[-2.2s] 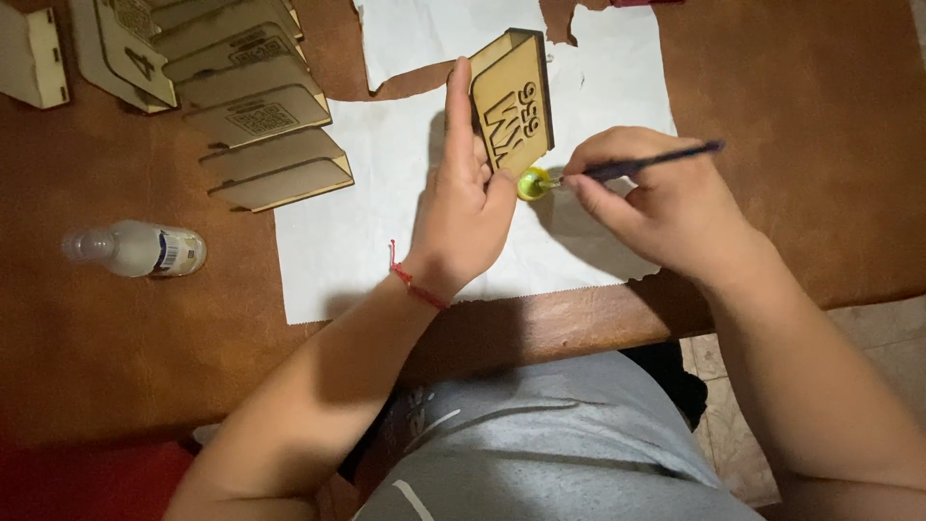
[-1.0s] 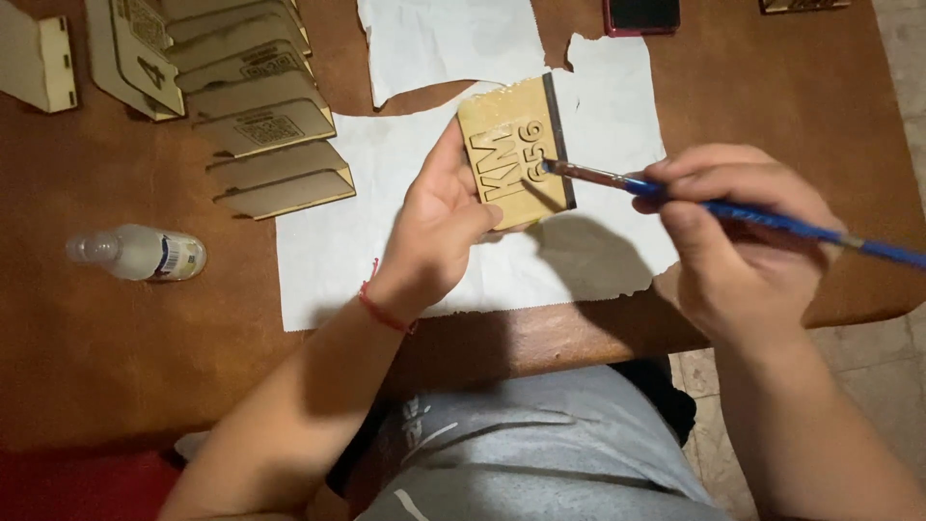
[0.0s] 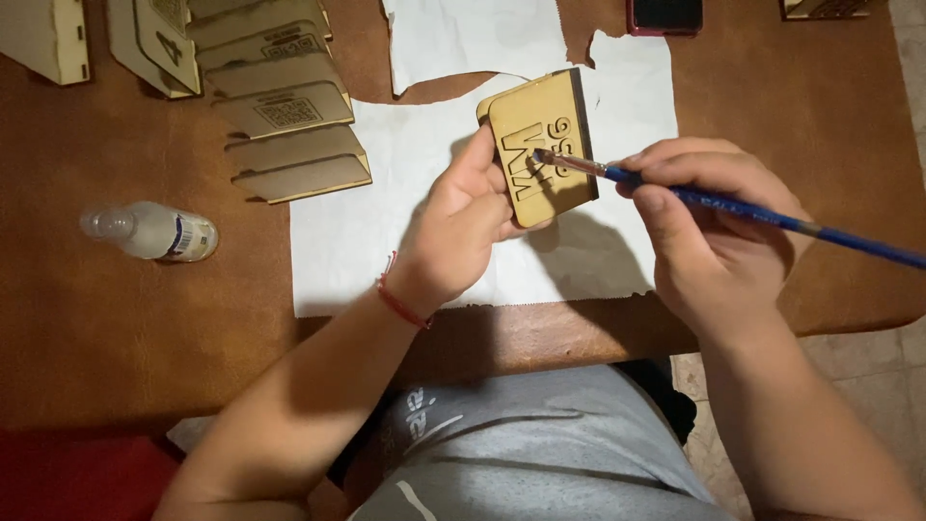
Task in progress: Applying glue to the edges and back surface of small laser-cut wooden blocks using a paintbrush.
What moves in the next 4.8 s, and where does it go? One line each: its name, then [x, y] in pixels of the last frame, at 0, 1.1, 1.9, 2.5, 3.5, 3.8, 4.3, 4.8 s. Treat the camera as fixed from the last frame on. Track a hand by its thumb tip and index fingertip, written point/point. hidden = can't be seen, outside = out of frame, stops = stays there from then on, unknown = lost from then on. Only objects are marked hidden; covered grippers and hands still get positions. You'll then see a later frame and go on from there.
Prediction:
blue paintbrush: [729, 208] [702, 177] [701, 173] [728, 170] [737, 176] [713, 193] [701, 218] [739, 213]
left hand: [508, 207]/[542, 113] [524, 192]/[546, 119] [532, 201]/[539, 117] [547, 206]/[533, 109] [548, 209]/[532, 117] [546, 209]/[536, 119] [543, 205]/[534, 119] [516, 202]/[529, 116]
right hand: [643, 178]/[653, 178] [638, 167]/[647, 165] [660, 151]/[661, 161] [691, 145]/[693, 155] [679, 143]/[689, 150] [645, 165]/[652, 168] [626, 187]/[634, 191] [650, 183]/[661, 171]

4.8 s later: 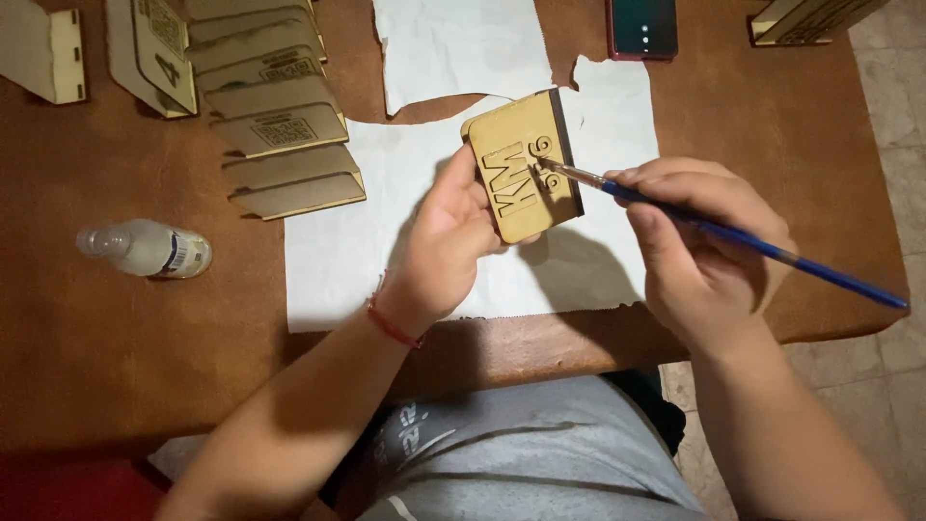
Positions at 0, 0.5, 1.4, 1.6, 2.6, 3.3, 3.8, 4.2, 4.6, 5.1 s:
wooden holder lettered KM 656: [524, 165] [520, 167] [521, 169] [518, 168] [517, 171] [519, 176] [521, 182] [518, 187] [521, 192] [526, 197]
blue paintbrush: [715, 229] [651, 243] [694, 194] [656, 211] [678, 245] [707, 233] [718, 223] [680, 271] stops
left hand: [506, 219]/[517, 137] [528, 219]/[525, 141] [505, 233]/[524, 142] [498, 233]/[519, 141] [493, 227]/[510, 139] [491, 227]/[510, 139] [500, 220]/[517, 146] [496, 217]/[514, 148] [496, 223]/[517, 151] [494, 228]/[529, 173]
right hand: [633, 201]/[642, 189] [591, 205]/[591, 203] [604, 165]/[595, 167] [589, 184]/[581, 200] [618, 209]/[610, 227] [611, 218]/[619, 220] [645, 211]/[659, 212] [608, 243]/[609, 258] [612, 248]/[611, 268] [595, 250]/[602, 258]

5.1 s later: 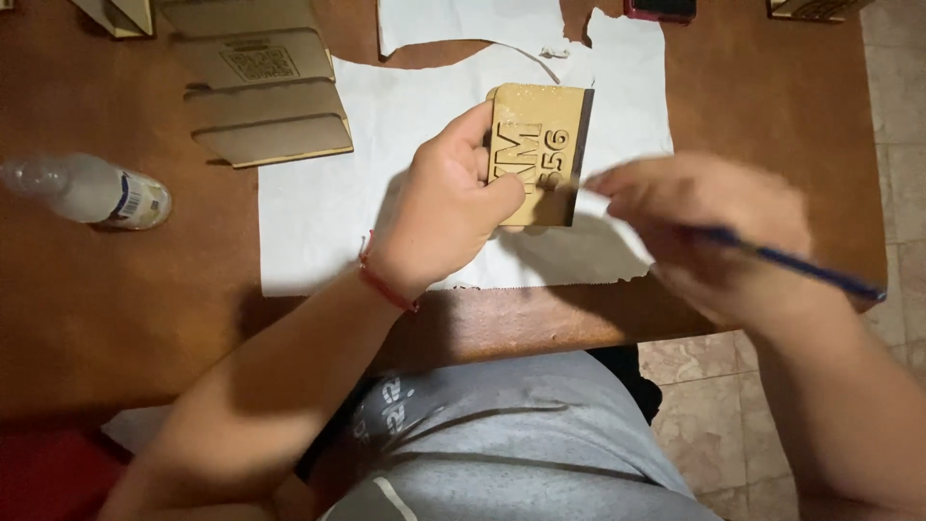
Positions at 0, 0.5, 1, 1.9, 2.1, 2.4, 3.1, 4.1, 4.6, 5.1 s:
wooden holder lettered KM 656: [538, 155] [541, 163] [539, 167] [549, 184] [545, 182] [542, 181] [543, 180] [546, 188] stops
blue paintbrush: [713, 236] [690, 255] [726, 235] [724, 303] [744, 265] [734, 252] [690, 277] [718, 283] [715, 262] [713, 259]
left hand: [503, 187]/[541, 128] [511, 190]/[543, 131] [505, 195]/[546, 126] [514, 207]/[559, 164] [507, 206]/[561, 148] [508, 206]/[563, 140] [508, 208]/[550, 159] [513, 212]/[565, 155] [510, 212]/[559, 152] [506, 211]/[555, 154]
right hand: [614, 215]/[621, 225] [592, 240]/[599, 257] [617, 239]/[628, 241] [634, 293]/[637, 292] [655, 239]/[656, 260] [648, 235]/[647, 249] [632, 231]/[628, 252] [630, 246]/[628, 265] [620, 242]/[631, 245] [610, 258]/[621, 247]

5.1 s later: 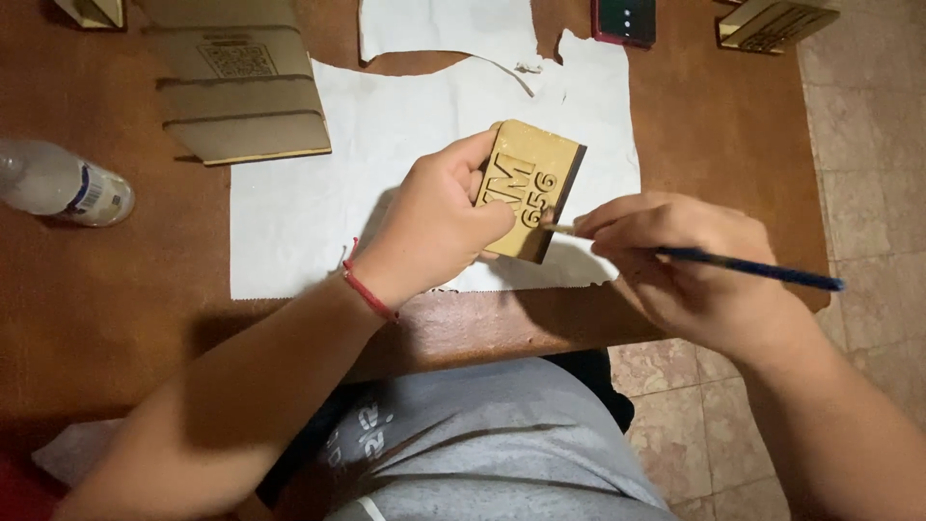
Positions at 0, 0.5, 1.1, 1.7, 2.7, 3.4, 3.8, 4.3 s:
wooden holder lettered KM 656: [528, 190] [531, 192] [538, 194] [476, 94] [503, 107] [493, 97] [510, 125] [520, 142]
blue paintbrush: [687, 255] [742, 192] [679, 264] [662, 203] [630, 194] [661, 175] [709, 221] [703, 218]
left hand: [492, 209]/[539, 157] [503, 215]/[546, 157] [506, 212]/[548, 158] [460, 135]/[459, 50] [489, 144]/[490, 87] [483, 133]/[478, 75] [492, 155]/[494, 72] [499, 168]/[513, 85]
right hand: [591, 256]/[602, 245] [633, 185]/[665, 176] [581, 253]/[605, 254] [591, 197]/[598, 192] [569, 194]/[581, 186] [654, 162]/[653, 178] [655, 200]/[655, 191] [621, 189]/[626, 191]

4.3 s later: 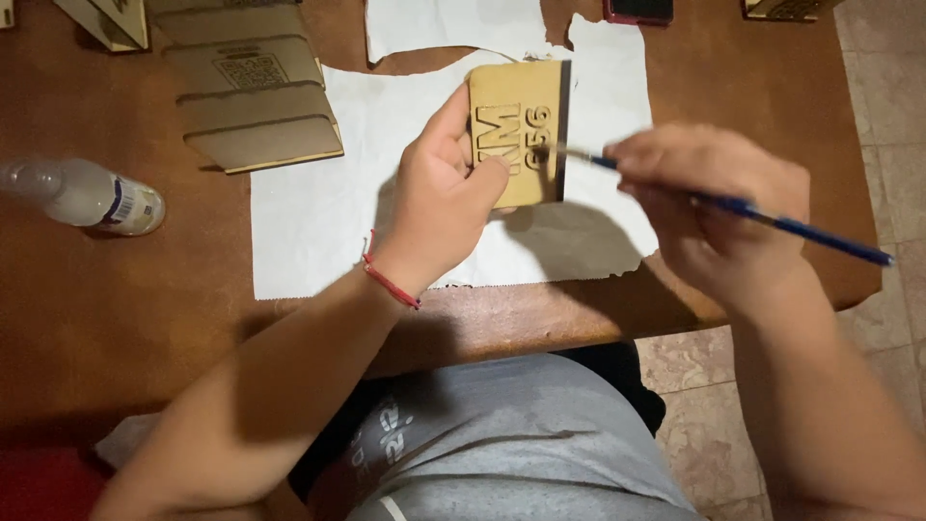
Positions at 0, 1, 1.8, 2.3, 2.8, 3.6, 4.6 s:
wooden holder lettered KM 656: [519, 133] [531, 143] [534, 147] [534, 146] [535, 155] [536, 154] [539, 164]
blue paintbrush: [712, 201] [718, 196] [678, 231] [714, 199] [706, 219] [702, 218] [745, 212]
left hand: [498, 161]/[510, 76] [499, 174]/[517, 87] [501, 181]/[506, 89] [504, 186]/[508, 91] [511, 182]/[515, 93] [506, 183]/[520, 95] [505, 189]/[541, 111]
right hand: [624, 175]/[629, 177] [633, 159]/[637, 163] [599, 201]/[609, 201] [637, 171]/[645, 170] [624, 183]/[632, 182] [603, 203]/[617, 194] [657, 167]/[657, 185]

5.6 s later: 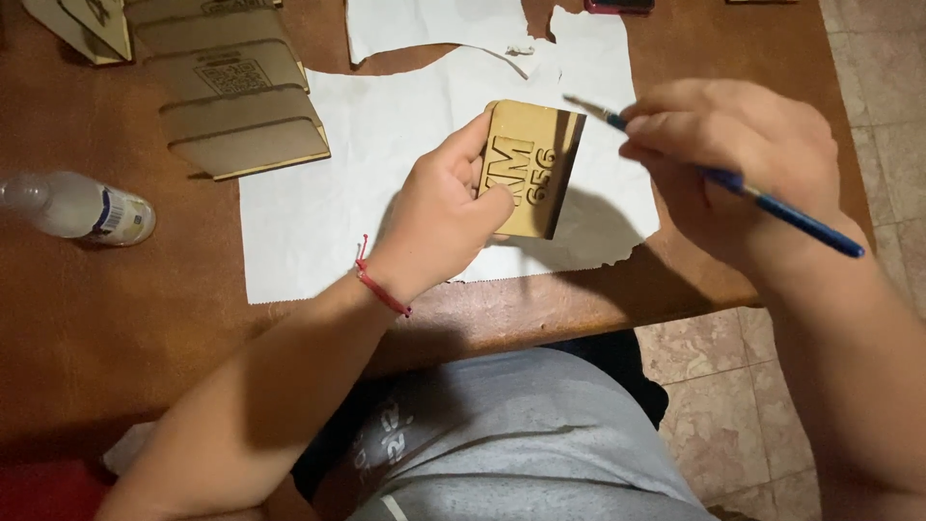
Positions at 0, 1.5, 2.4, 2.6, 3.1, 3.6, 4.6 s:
blue paintbrush: [706, 171] [732, 92] [748, 88] [714, 165] [725, 131] [730, 143] [644, 125]
left hand: [494, 193]/[529, 113] [495, 191]/[519, 108] [495, 193]/[528, 119] [493, 193]/[530, 118] [498, 201]/[539, 122] [495, 199]/[544, 140] [512, 198]/[495, 112]
right hand: [621, 137]/[642, 147] [628, 96]/[643, 114] [674, 72]/[679, 87] [603, 156]/[623, 157] [606, 135]/[626, 129] [632, 113]/[647, 120] [521, 118]/[542, 120]

